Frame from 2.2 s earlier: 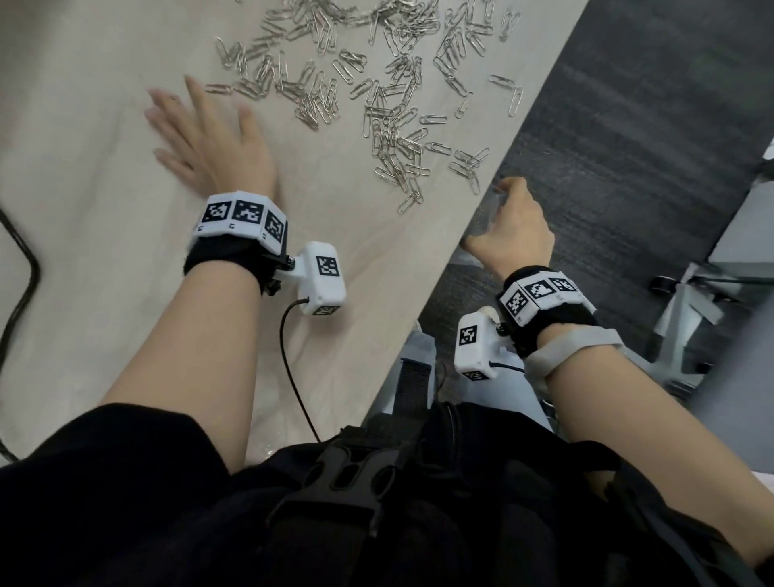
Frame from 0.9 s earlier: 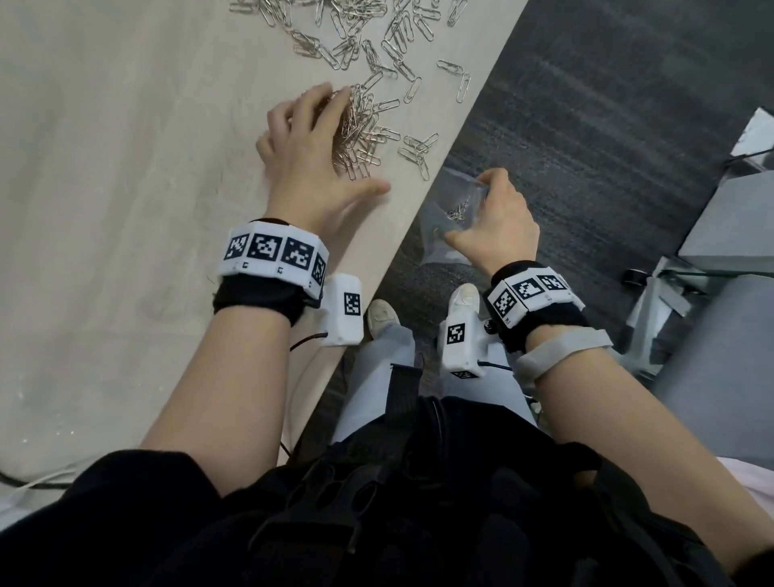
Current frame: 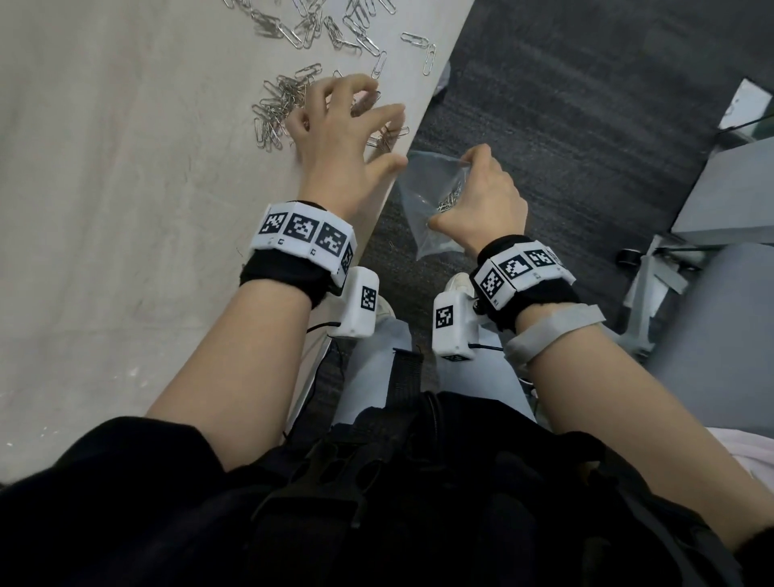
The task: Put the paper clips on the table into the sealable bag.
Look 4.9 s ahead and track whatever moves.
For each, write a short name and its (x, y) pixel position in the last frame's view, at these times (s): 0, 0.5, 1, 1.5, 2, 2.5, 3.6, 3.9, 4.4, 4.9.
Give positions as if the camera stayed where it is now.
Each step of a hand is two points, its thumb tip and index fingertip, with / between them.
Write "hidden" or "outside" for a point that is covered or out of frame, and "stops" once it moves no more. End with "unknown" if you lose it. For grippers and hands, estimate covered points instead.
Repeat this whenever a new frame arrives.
clear sealable plastic bag: (431, 200) (422, 200) (422, 201) (420, 200) (418, 202) (417, 198) (416, 196) (417, 194) (415, 193) (414, 200)
small bunch of silver paper clips: (387, 139) (395, 160) (383, 162) (383, 162) (397, 166) hidden hidden hidden hidden hidden
bunch of silver paper clips: (283, 106) (283, 106) (283, 106) (283, 106) (283, 106) (283, 106) (356, 145) (358, 152) (373, 153) (302, 136)
left hand: (407, 158)/(403, 120) (401, 166)/(406, 151) (362, 137)/(378, 121) (405, 189)/(387, 124) (408, 171)/(409, 163) (402, 163)/(414, 151) (401, 201)/(397, 138) (389, 169)/(383, 147) (401, 165)/(401, 149) (410, 173)/(410, 166)
right hand: (434, 219)/(465, 170) (422, 215)/(452, 167) (428, 214)/(454, 167) (423, 214)/(450, 167) (426, 209)/(447, 167) (427, 205)/(447, 163) (422, 206)/(446, 162) (427, 205)/(448, 162) (423, 205)/(446, 161) (423, 209)/(443, 168)

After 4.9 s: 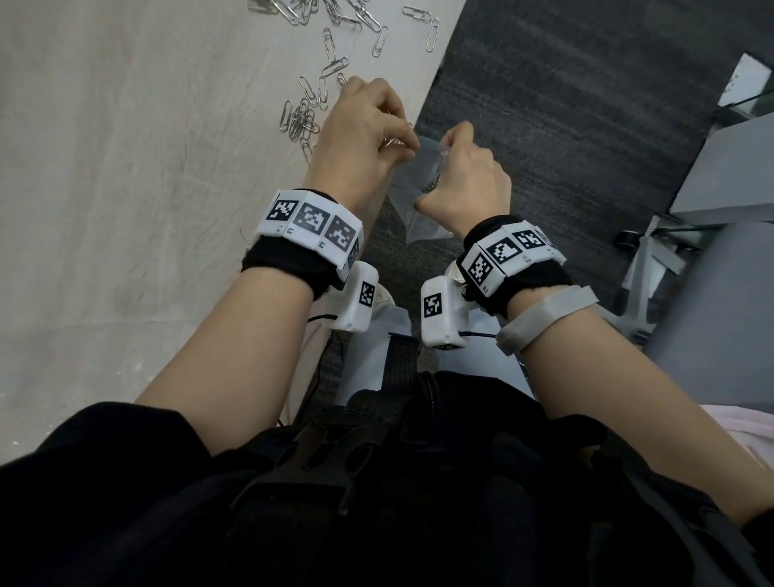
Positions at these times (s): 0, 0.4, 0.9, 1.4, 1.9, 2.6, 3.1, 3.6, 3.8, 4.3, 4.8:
bunch of silver paper clips: (302, 119) (302, 119) (302, 119) (361, 144) (369, 137) (391, 151) (409, 161) (402, 154) (402, 147) hidden hidden
left hand: (415, 155)/(414, 148) (405, 164)/(410, 150) (390, 154)/(374, 86) (383, 189)/(354, 78) (390, 158)/(388, 111) (407, 169)/(414, 151) (406, 173)/(424, 155) (415, 179)/(431, 134) (408, 184)/(423, 132) (388, 164)/(421, 132) (379, 195)/(334, 127)

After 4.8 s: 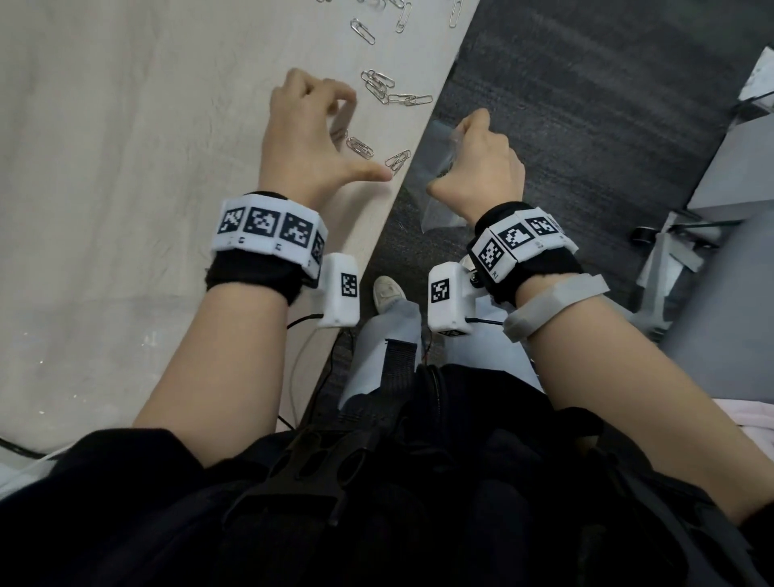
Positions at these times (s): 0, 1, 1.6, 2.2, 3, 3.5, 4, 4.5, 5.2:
clear sealable plastic bag: (434, 169) (431, 183) (445, 160) (452, 163) (469, 117) (478, 82) (471, 68) (473, 77) (514, 90)
few silver paper clips: (383, 88) (383, 88) (400, 96) hidden hidden hidden hidden hidden hidden
left hand: (400, 170)/(357, 103) (414, 152)/(438, 138) (415, 110)/(411, 87) (443, 139)/(454, 132) (380, 48)/(352, 5) (341, 5)/outside outside outside (490, 103)/(513, 107)
right hand: (442, 180)/(463, 137) (444, 193)/(462, 150) (452, 170)/(476, 128) (454, 161)/(476, 122) (484, 123)/(506, 79) (485, 88)/(509, 42) (468, 81)/(494, 40) (469, 89)/(496, 44) (512, 107)/(548, 66)

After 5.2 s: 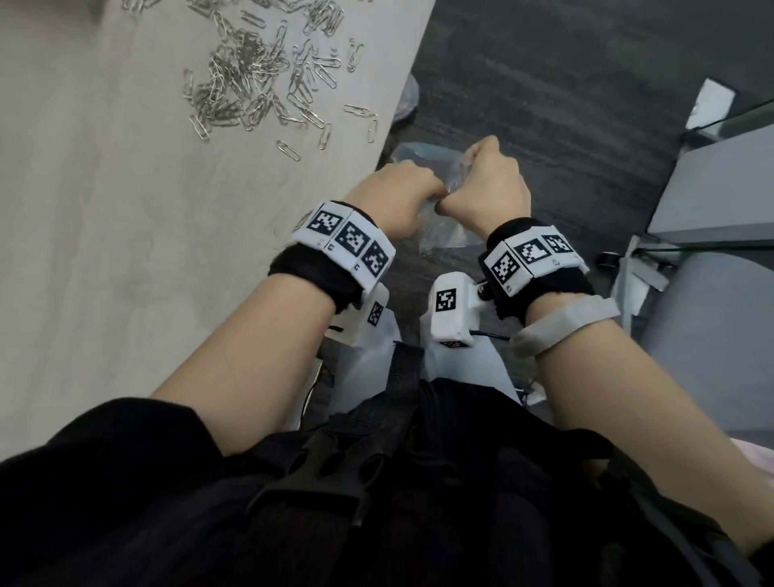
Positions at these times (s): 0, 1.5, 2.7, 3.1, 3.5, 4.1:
clear sealable plastic bag: (440, 188) (424, 191) (434, 153) (449, 158) (450, 170) (431, 177)
bunch of silver paper clips: (239, 79) (239, 79) (239, 79) (239, 79) (239, 79) (264, 68)
left hand: (416, 204)/(440, 203) (479, 182)/(439, 182) (468, 172)/(460, 182) (488, 170)/(471, 170) (466, 119)/(443, 144) (270, 90)/(220, 50)
right hand: (440, 201)/(471, 162) (399, 218)/(423, 174) (399, 199)/(441, 136) (407, 181)/(450, 148) (402, 188)/(453, 158) (416, 203)/(454, 181)

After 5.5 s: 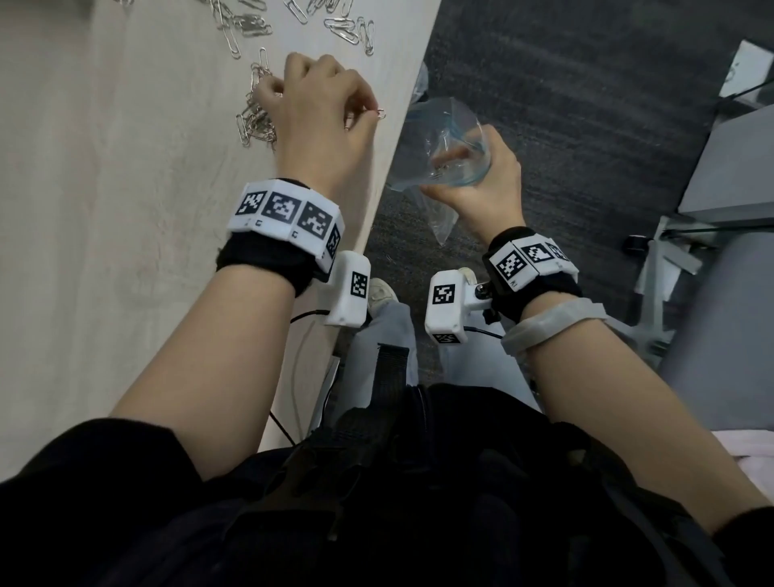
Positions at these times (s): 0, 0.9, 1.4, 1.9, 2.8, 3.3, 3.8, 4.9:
clear sealable plastic bag: (438, 155) (438, 161) (446, 161) (433, 168) (433, 172) (429, 180) (433, 171) (446, 84)
bunch of silver paper clips: (314, 115) (369, 148) (414, 161) hidden hidden hidden hidden hidden
few silver paper clips: hidden (302, 99) (302, 99) (302, 99) (346, 181) (336, 187) (396, 174) hidden
left hand: (376, 104)/(371, 103) (392, 163)/(388, 126) (425, 174)/(430, 145) (317, 114)/(291, 59) (350, 138)/(360, 115) (355, 198)/(344, 136) (402, 172)/(407, 153) (207, 3)/outside
right hand: (414, 177)/(448, 158) (418, 187)/(450, 162) (415, 184)/(447, 163) (410, 188)/(441, 167) (411, 192)/(441, 173) (410, 200)/(442, 180) (407, 191)/(436, 173) (414, 101)/(445, 83)

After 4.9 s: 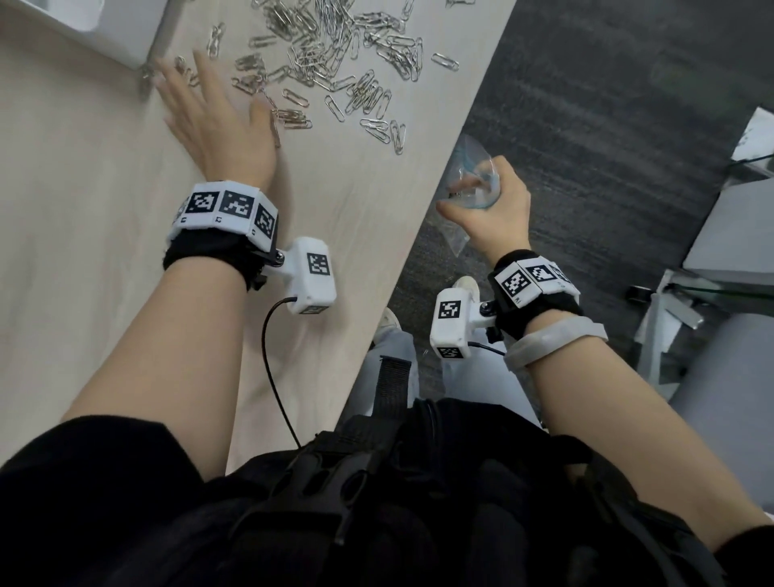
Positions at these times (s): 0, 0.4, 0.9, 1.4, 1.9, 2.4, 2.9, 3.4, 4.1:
clear sealable plastic bag: (467, 185) (466, 171) (467, 167) (471, 165) (475, 183) stops
large bunch of silver paper clips: (317, 67) (317, 67) (317, 67) (325, 52) (395, 130) (398, 139) (430, 150) (437, 157) (437, 163)
left hand: (255, 94)/(194, 51) (279, 93)/(221, 53) (280, 92)/(243, 66) (330, 68)/(290, 8) (415, 146)/(386, 89) (428, 170)/(423, 119) (436, 169)/(448, 162) (452, 183)/(457, 127) (459, 184)/(458, 133)
right hand: (436, 197)/(466, 183) (442, 184)/(467, 171) (439, 180)/(467, 167) (445, 180)/(463, 168) (448, 201)/(476, 187) (447, 202)/(483, 183) (447, 195)/(484, 178) (449, 194)/(485, 181) (448, 198)/(482, 184)

